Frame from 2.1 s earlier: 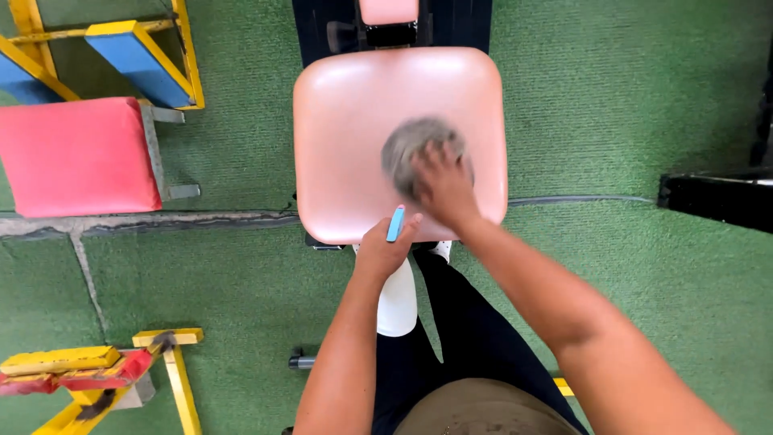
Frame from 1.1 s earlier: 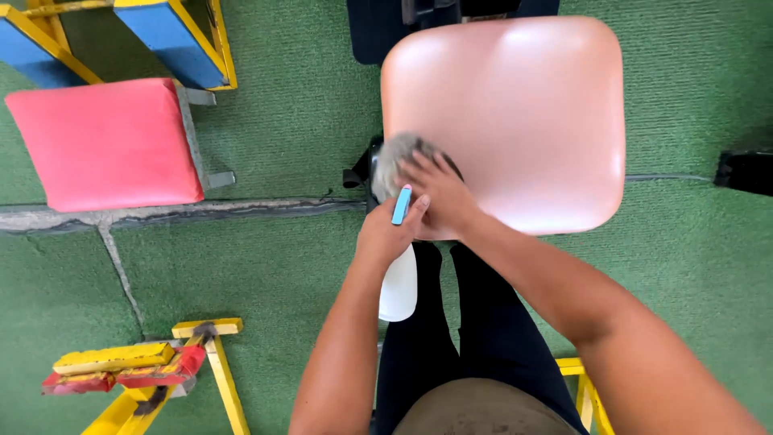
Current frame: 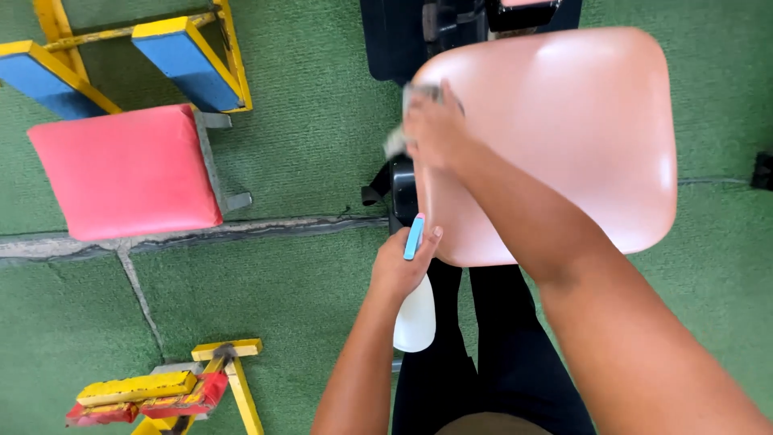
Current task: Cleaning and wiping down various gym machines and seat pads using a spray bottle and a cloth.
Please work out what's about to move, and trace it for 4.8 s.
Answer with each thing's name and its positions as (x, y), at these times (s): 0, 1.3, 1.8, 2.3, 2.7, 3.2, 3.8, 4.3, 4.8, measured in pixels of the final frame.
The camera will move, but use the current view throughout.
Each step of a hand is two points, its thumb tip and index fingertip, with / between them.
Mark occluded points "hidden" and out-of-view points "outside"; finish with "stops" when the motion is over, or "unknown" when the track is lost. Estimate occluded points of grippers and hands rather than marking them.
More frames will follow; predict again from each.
white spray bottle with blue and pink nozzle: (413, 292) (454, 314) (548, 339) (525, 367) (555, 389) (607, 363) (709, 206) (697, 206) (709, 263)
grey cleaning cloth: (417, 116) (436, 230) (609, 227) (542, 233) (723, 237) (639, 214) (643, 66) (591, 52) (652, 101)
left hand: (439, 232)/(422, 251) (453, 249)/(440, 252) (558, 276)/(536, 275) (535, 307)/(514, 315) (586, 332)/(556, 336) (655, 307)/(611, 312) (722, 125)/(667, 138) (681, 124)/(644, 158) (714, 183)/(664, 195)
right hand: (416, 154)/(417, 140) (457, 260)/(437, 243) (633, 263)/(604, 249) (567, 261)/(536, 249) (719, 244)/(740, 223) (608, 237)/(643, 204) (637, 114)/(630, 74) (600, 93)/(579, 56) (648, 122)/(661, 87)

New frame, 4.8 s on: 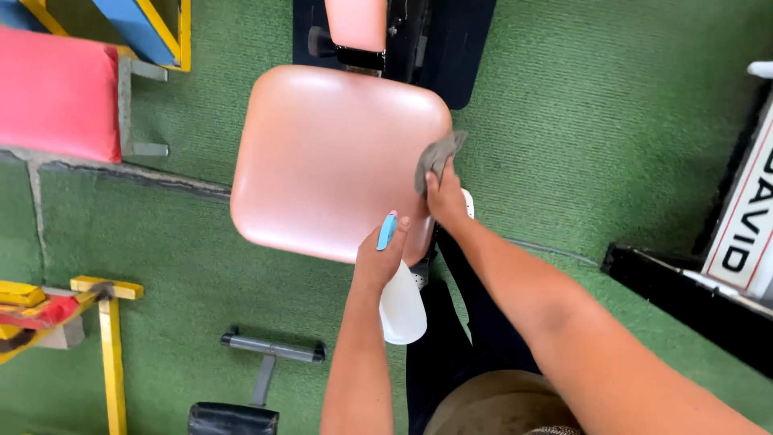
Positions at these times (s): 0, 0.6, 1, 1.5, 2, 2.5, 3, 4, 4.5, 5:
white spray bottle with blue and pink nozzle: (397, 284) (336, 393) (396, 363) (680, 85) outside outside outside outside outside outside
grey cleaning cloth: (438, 158) (355, 279) (532, 192) outside outside outside outside outside outside outside
left hand: (404, 221)/(396, 226) (340, 337)/(343, 327) (418, 307)/(402, 280) outside outside outside outside outside outside outside
right hand: (428, 173)/(451, 150) (361, 282)/(354, 273) (563, 184)/(536, 173) outside outside outside outside outside outside outside

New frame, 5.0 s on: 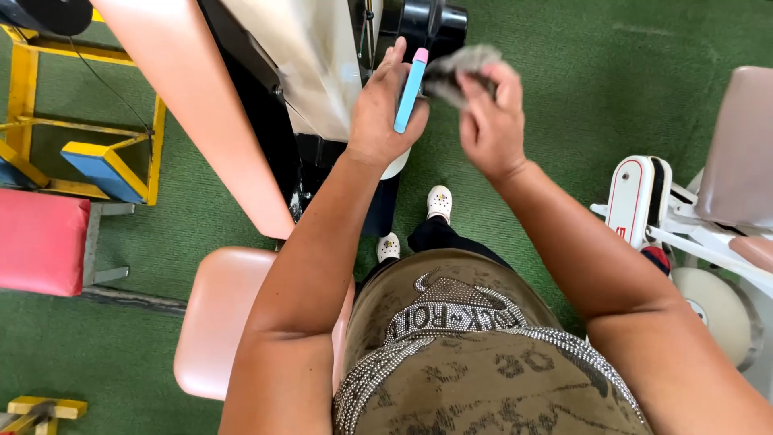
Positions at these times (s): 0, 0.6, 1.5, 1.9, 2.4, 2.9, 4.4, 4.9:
white spray bottle with blue and pink nozzle: (401, 121) (402, 117) (420, 112) (458, 110) (481, 105) (487, 106) (485, 110) (502, 94)
grey cleaning cloth: (461, 74) (466, 101) outside outside (475, 13) (481, 1) (464, 29) (465, 46)
left hand: (415, 97)/(410, 69) (418, 97)/(411, 74) (432, 98)/(425, 73) (462, 95)/(449, 74) (486, 91)/(464, 70) (488, 93)/(473, 78) (489, 95)/(468, 77) (500, 76)/(459, 64)
right hand: (465, 105)/(454, 75) (467, 128)/(455, 106) (483, 18)/outside (509, 1)/outside (486, 11)/outside (492, 10)/outside (492, 49)/(469, 48) (467, 26)/(440, 18)

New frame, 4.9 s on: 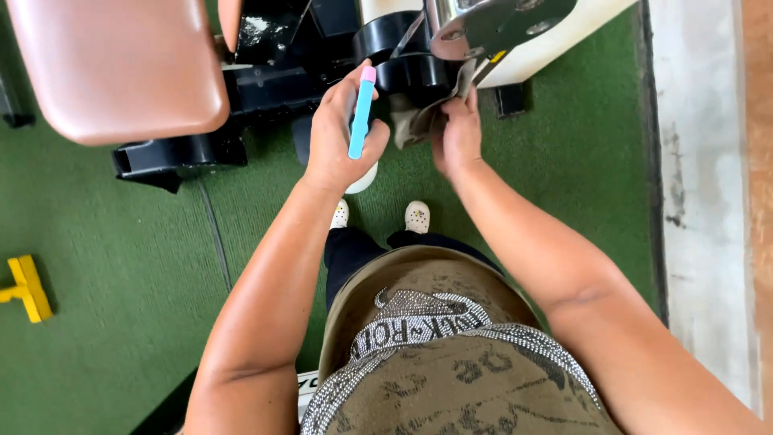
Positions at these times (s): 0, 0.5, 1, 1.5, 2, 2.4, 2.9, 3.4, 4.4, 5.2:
white spray bottle with blue and pink nozzle: (360, 133) (367, 139) (332, 139) (304, 142) (340, 145) (341, 142) (343, 143) (354, 147) (332, 139) (294, 60)
grey cleaning cloth: (431, 109) (450, 104) (393, 73) (383, 96) (457, 138) (421, 83) (414, 117) (440, 115) (410, 69) (410, 146)
left hand: (376, 124)/(368, 71) (387, 123)/(373, 80) (347, 133)/(336, 95) (318, 136)/(314, 90) (355, 142)/(353, 79) (357, 134)/(357, 81) (358, 134)/(359, 90) (370, 137)/(362, 79) (353, 131)/(353, 93) (312, 67)/(341, 22)
right hand: (447, 101)/(446, 71) (455, 94)/(444, 74) (410, 119)/(381, 88) (367, 140)/(368, 113) (455, 150)/(459, 123) (403, 115)/(412, 90) (403, 135)/(399, 113) (430, 129)/(425, 112) (441, 109)/(422, 87) (412, 166)/(417, 149)

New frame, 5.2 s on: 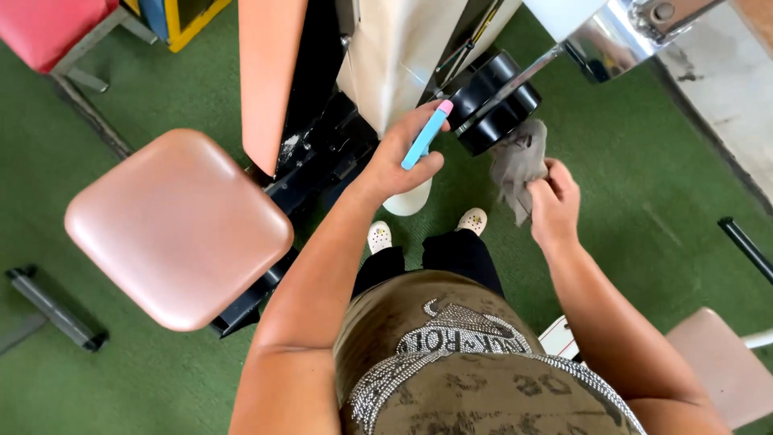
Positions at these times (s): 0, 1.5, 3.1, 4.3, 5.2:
white spray bottle with blue and pink nozzle: (415, 162) (363, 152) (323, 152) (276, 107) (256, 110)
grey cleaning cloth: (519, 168) (406, 132) hidden outside (362, 17)
left hand: (435, 159)/(442, 110) (381, 151)/(379, 104) (336, 142)/(330, 110) (287, 96)/(268, 50) (267, 103)/(269, 70)
right hand: (533, 183)/(528, 167) (430, 148)/(412, 134) unknown

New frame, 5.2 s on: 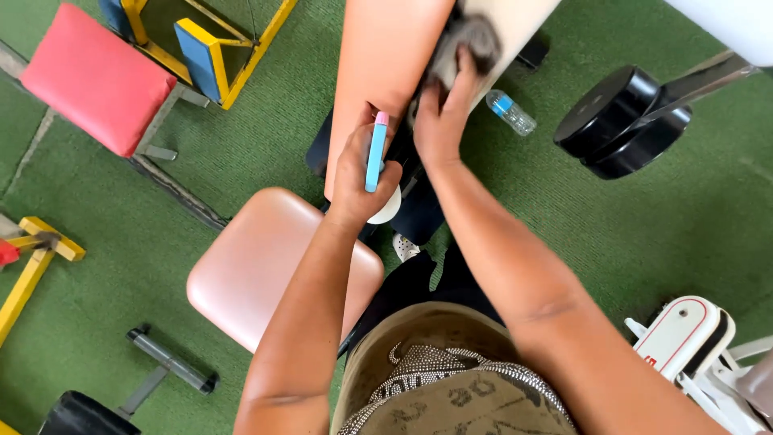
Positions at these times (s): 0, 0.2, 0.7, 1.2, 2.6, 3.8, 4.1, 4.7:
white spray bottle with blue and pink nozzle: (379, 173) (376, 172) (364, 195) (412, 182) (373, 191) (344, 176) (332, 181) (329, 164)
grey cleaning cloth: (463, 52) (445, 92) (432, 95) (449, 88) (441, 99) outside (368, 96) (380, 99)
left hand: (388, 164)/(387, 132) (383, 165)/(380, 134) (374, 176)/(367, 152) (439, 143)/(420, 144) (387, 169)/(375, 155) (357, 151)/(343, 129) (342, 157)/(329, 136) (341, 139)/(327, 118)
right hand: (434, 81)/(461, 47) (418, 111)/(439, 87) (407, 115)/(422, 95) (435, 117)/(438, 98) (414, 129)/(428, 106) (398, 39)/outside (368, 138)/(347, 105) (365, 133)/(346, 102)

